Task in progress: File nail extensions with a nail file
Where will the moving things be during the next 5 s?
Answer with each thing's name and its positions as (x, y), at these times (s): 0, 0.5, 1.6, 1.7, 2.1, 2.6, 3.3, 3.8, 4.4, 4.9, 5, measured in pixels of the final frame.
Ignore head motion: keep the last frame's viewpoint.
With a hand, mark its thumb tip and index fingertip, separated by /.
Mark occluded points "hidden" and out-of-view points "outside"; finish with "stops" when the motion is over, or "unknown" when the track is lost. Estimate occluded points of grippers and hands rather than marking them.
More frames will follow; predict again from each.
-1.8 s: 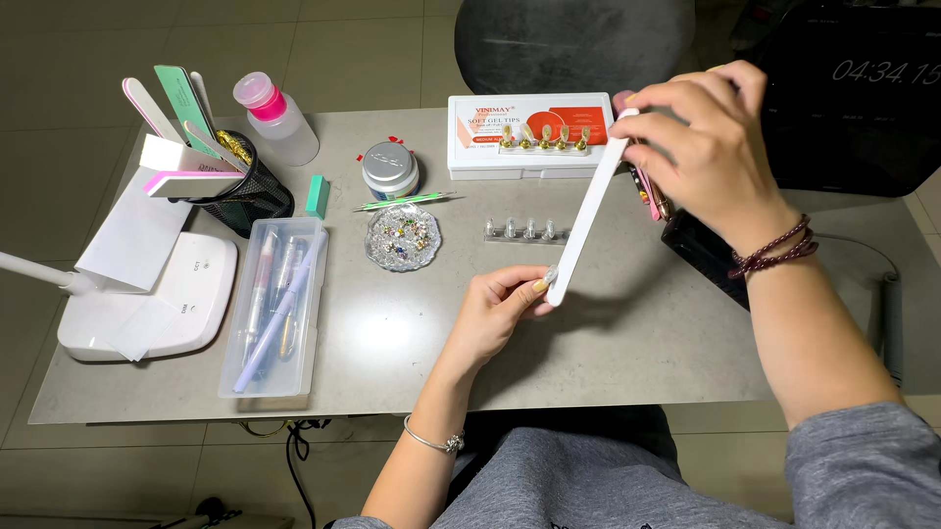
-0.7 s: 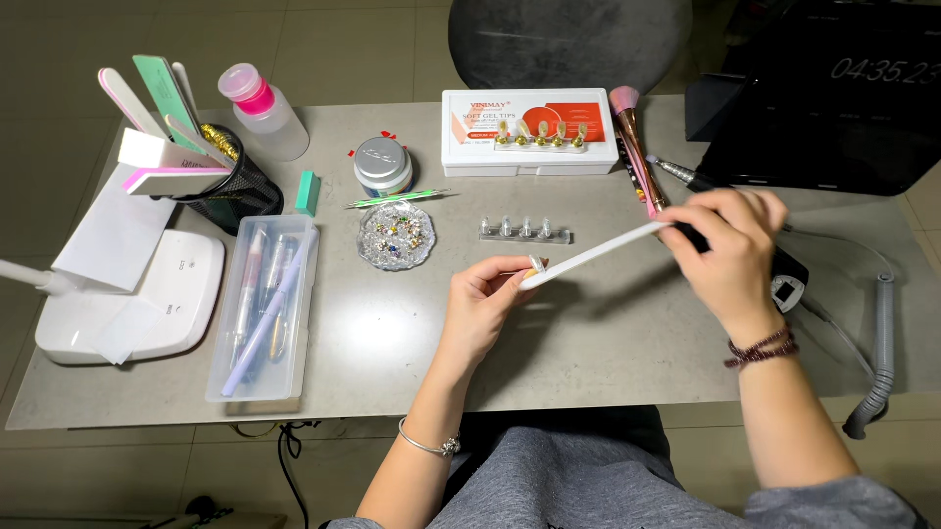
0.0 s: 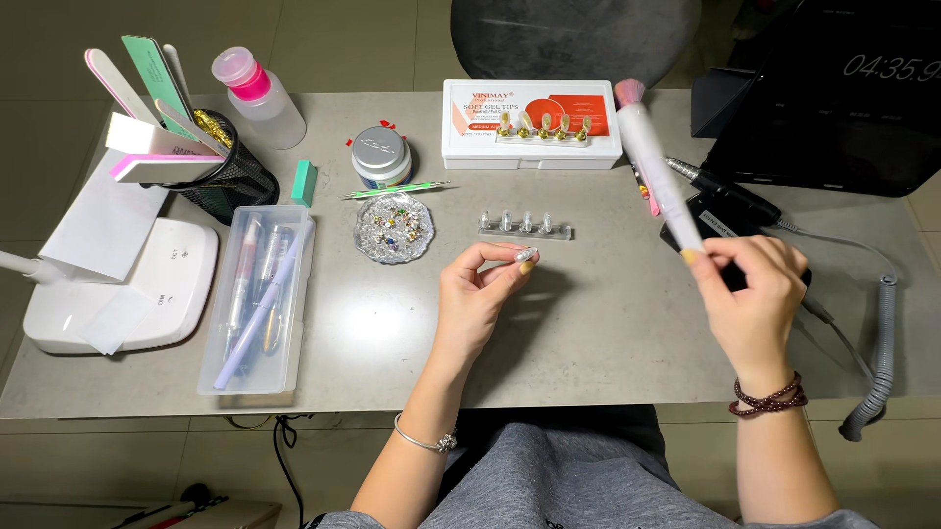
white nail file: (660, 184) (614, 256) (545, 280) (581, 253) (593, 209) (578, 229) (609, 240) (563, 299) (529, 264) (542, 275) (517, 239)
nail tip on small holder: (528, 256) (529, 254) (542, 266) (542, 264) (549, 275) (552, 282) (553, 276) (545, 266) (536, 262) stops
left hand: (532, 265)/(523, 255) (527, 270)/(520, 262) (539, 278)/(546, 263) (537, 275)/(548, 261) (546, 286)/(556, 276) (547, 290)/(557, 280) (545, 284)/(557, 275) (549, 274)/(551, 262) (538, 269)/(537, 257) (531, 264)/(531, 254) (531, 265)/(532, 254)
right hand: (694, 249)/(702, 254) (675, 255)/(684, 250) (609, 268)/(618, 263) (639, 209)/(645, 211) (619, 130)/(623, 135) (590, 145)/(588, 150) (665, 177)/(674, 180) (619, 328)/(625, 333) (566, 322)/(564, 312) (583, 333)/(584, 313) (553, 308)/(553, 292)

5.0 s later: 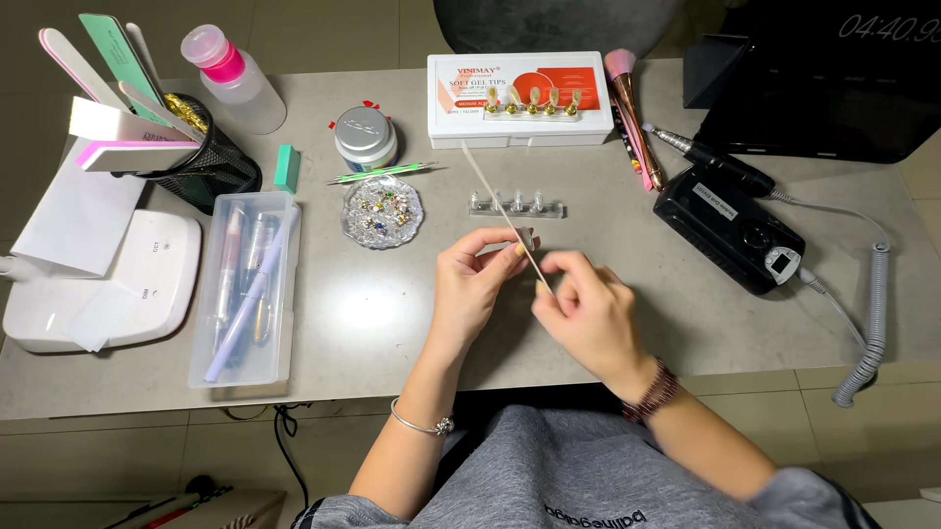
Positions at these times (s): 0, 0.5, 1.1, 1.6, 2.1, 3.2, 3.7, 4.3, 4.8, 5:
white nail file: (507, 220) (609, 223) (549, 244) (611, 275) (570, 165) (528, 156) (526, 161) (523, 162) (544, 152) (546, 148)
nail tip on small holder: (529, 240) (519, 206) (539, 223) (532, 218) (527, 239) (510, 222) (515, 228) (512, 221) (527, 219) (532, 224)
left hand: (523, 247)/(523, 235) (520, 214)/(517, 199) (538, 231)/(538, 222) (530, 226)/(529, 216) (523, 250)/(525, 239) (512, 232)/(511, 224) (515, 236)/(516, 229) (512, 230)/(515, 222) (528, 227)/(530, 221) (535, 230)/(539, 226)
right hand: (546, 289)/(546, 273) (624, 286)/(630, 292) (587, 286)/(588, 281) (667, 308)/(661, 299) (602, 210)/(604, 208) (567, 192)/(566, 192) (569, 196)/(569, 196) (565, 195)/(568, 196) (585, 187)/(588, 190) (589, 187)/(591, 187)

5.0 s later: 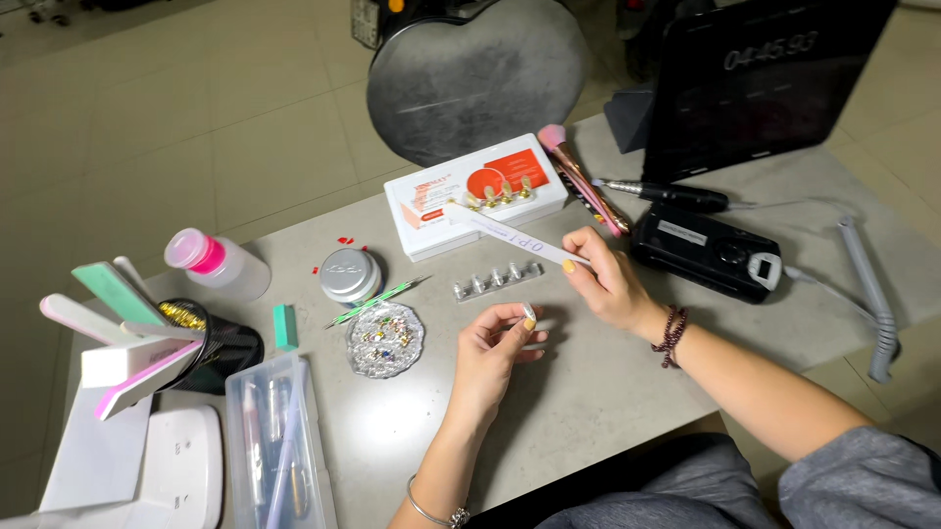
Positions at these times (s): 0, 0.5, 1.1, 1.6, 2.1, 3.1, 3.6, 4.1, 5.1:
white nail file: (516, 238) (513, 251) (552, 328) (621, 288) (571, 318) (551, 329) (563, 302) (521, 323) (565, 301)
nail tip on small holder: (528, 313) (520, 307) (522, 301) (514, 296) (512, 298) (537, 327) (539, 323) (525, 309) (521, 303)
left hand: (533, 319)/(534, 312) (523, 310)/(523, 302) (527, 310)/(520, 303) (517, 306)/(514, 297) (516, 306)/(512, 299) (535, 338)/(543, 330) (537, 334)/(542, 330) (530, 317)/(520, 303) (523, 313)/(522, 300)
right hand: (567, 261)/(568, 260) (561, 274)/(560, 270) (587, 333)/(587, 335) (672, 312)/(672, 314) (624, 334)/(627, 339) (560, 241)/(547, 259) (610, 235)/(604, 252) (577, 345)/(576, 353) (626, 299)/(625, 302)

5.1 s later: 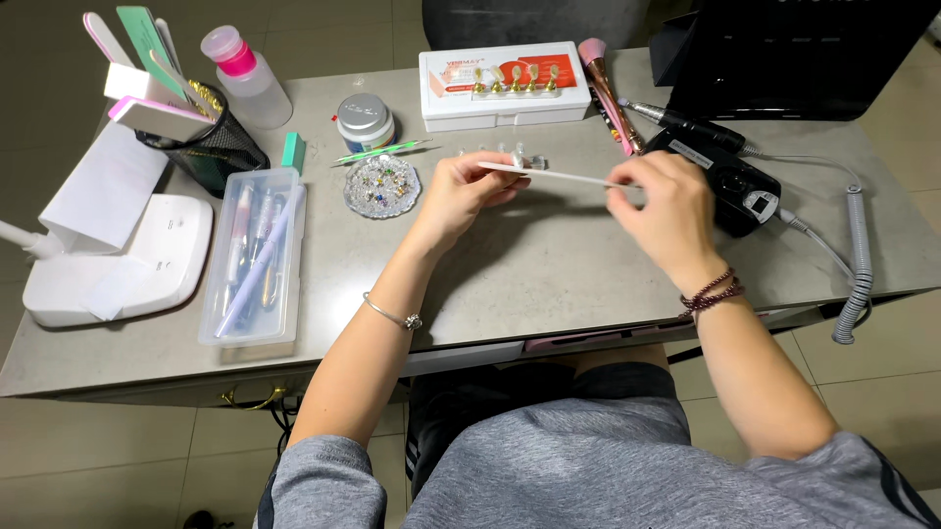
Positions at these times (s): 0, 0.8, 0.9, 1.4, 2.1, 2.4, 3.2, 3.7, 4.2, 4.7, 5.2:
white nail file: (559, 176) (558, 194) (551, 203) (560, 194) (546, 202) (546, 201) (547, 199) (548, 199) (548, 186) (548, 184) (542, 167)
nail tip on small holder: (518, 163) (535, 207) (535, 209) (529, 201) (523, 208) (522, 209) (521, 206) (518, 208) (521, 197) (521, 173) (502, 149)
left hand: (517, 172)/(520, 163) (530, 216)/(538, 214) (530, 217)/(538, 214) (526, 203)/(529, 197) (524, 216)/(527, 214) (524, 217)/(527, 214) (523, 217)/(525, 212) (523, 218)/(524, 214) (525, 208)/(526, 205) (522, 179)/(518, 174) (503, 157)/(501, 151)
right hand: (616, 186)/(615, 185) (601, 140)/(599, 136) (596, 149)/(593, 143) (612, 197)/(609, 196) (592, 223)/(596, 219) (593, 222)/(598, 220) (591, 222)/(593, 220) (590, 223)/(592, 221) (595, 214)/(598, 207) (594, 213)/(598, 214) (590, 187)/(592, 185)

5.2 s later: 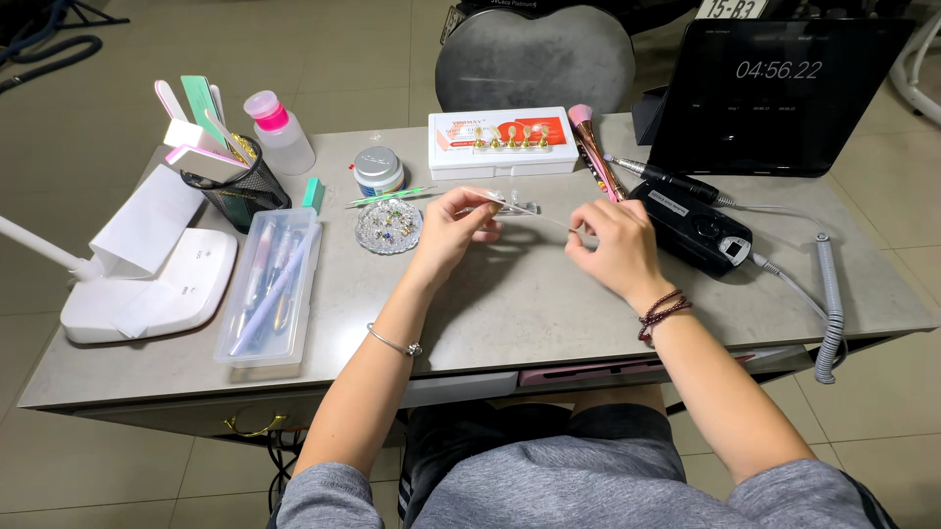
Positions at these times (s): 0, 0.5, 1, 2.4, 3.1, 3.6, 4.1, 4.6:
white nail file: (532, 215) (586, 184) (541, 206) (568, 224) (555, 223) (565, 220) (541, 192) (554, 214)
nail tip on small holder: (497, 198) (489, 192) (515, 220) (507, 211) (507, 209) (515, 217) (518, 235) (519, 234)
left hand: (497, 205)/(496, 200) (483, 194)/(484, 190) (512, 228)/(519, 222) (508, 219)/(506, 210) (508, 218)/(507, 208) (513, 226)/(516, 219) (518, 242)/(523, 235) (518, 241)/(523, 232)
right hand: (575, 232)/(576, 231) (604, 200)/(605, 197) (591, 164)/(581, 159) (620, 242)/(618, 236) (600, 236)/(602, 236) (617, 221)/(613, 216) (576, 136)/(564, 133) (601, 172)/(600, 170)

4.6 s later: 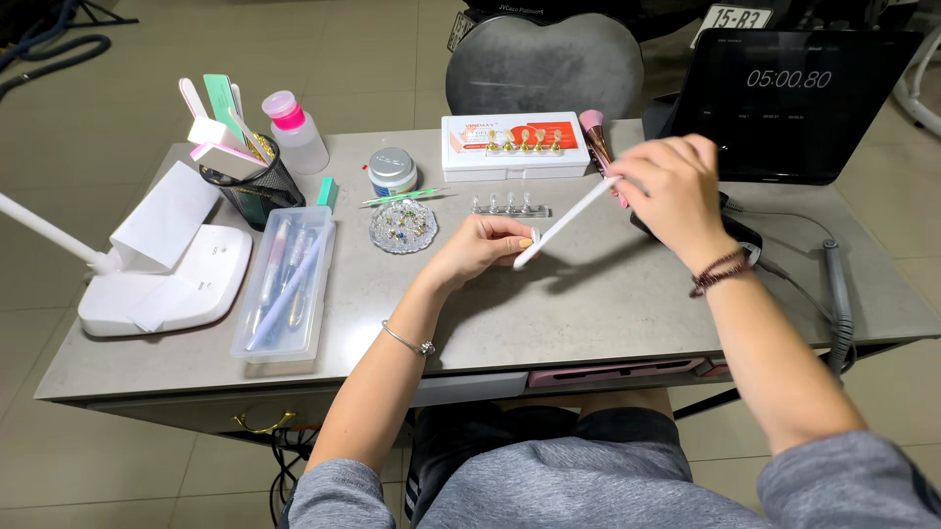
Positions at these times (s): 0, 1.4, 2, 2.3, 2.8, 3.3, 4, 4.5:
white nail file: (569, 217) (601, 257) (550, 256) (542, 258) (553, 257) (591, 284) (606, 257) (558, 240)
nail tip on small holder: (534, 237) (534, 237) (541, 255) (539, 249) (537, 244) (531, 234) (535, 239) (538, 257)
left hand: (533, 244)/(538, 235) (531, 242)/(536, 237) (539, 263)/(545, 259) (537, 259)/(543, 254) (531, 250)/(538, 243) (527, 240)/(533, 238) (531, 247)/(536, 241) (537, 265)/(543, 260)
right hand: (617, 177)/(616, 175) (647, 269)/(652, 270) (564, 206)/(560, 200) (583, 218)/(583, 213) (601, 272)/(605, 272) (621, 315)/(621, 309) (649, 269)/(654, 266) (598, 187)/(598, 182)

